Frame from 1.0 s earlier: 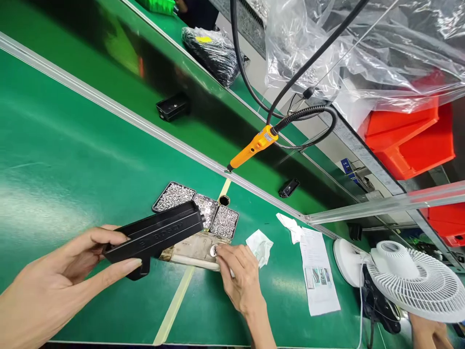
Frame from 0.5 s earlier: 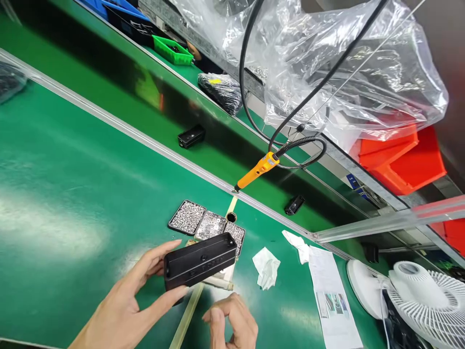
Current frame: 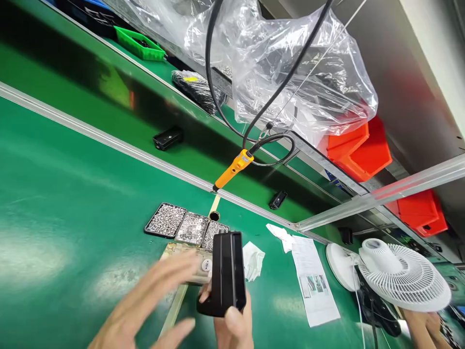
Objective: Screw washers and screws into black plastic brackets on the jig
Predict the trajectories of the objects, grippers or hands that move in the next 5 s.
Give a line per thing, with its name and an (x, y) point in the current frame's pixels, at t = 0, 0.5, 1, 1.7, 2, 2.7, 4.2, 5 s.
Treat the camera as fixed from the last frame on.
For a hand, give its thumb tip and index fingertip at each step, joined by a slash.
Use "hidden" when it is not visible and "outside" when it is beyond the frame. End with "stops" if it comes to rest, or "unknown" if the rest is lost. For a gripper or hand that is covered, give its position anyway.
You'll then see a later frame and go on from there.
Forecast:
black plastic bracket: (226, 274) (214, 250) (205, 265) stops
orange electric screwdriver: (234, 170) (234, 170) (234, 170) (234, 170) (234, 170) (234, 170) (234, 170) (239, 192)
small metal washer: hidden hidden hidden hidden hidden (192, 229) (209, 264) (209, 264)
left hand: (186, 300)/(195, 260) (204, 258)/(208, 229) (190, 270)/(200, 243) (191, 276)/(203, 246) (193, 223)/(190, 228) (200, 218)/(190, 231) (173, 220)/(170, 223) (180, 230)/(179, 227)
right hand: (226, 315)/(215, 286) (223, 264)/(240, 235) (221, 275)/(224, 249) (223, 277)/(222, 253) (239, 275)/(240, 249) (240, 264)/(236, 250) (247, 256)/(239, 252) (230, 179)/(229, 180)

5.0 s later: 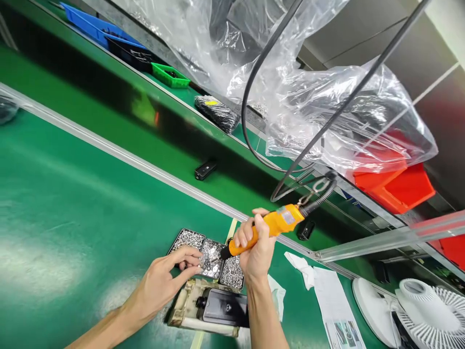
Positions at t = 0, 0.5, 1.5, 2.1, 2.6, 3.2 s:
orange electric screwdriver: (266, 228) (262, 248) (276, 233) (260, 227) (276, 229) (295, 296)
left hand: (199, 265)/(198, 260) (200, 272)/(204, 260) (204, 297)/(213, 270) (210, 335)/(226, 285) (211, 327)/(223, 285) (212, 321)/(224, 290)
right hand: (258, 215)/(256, 215) (251, 232)/(245, 244) (264, 216)/(266, 223) (251, 213)/(253, 220) (265, 213)/(267, 221) (277, 273)/(271, 281)

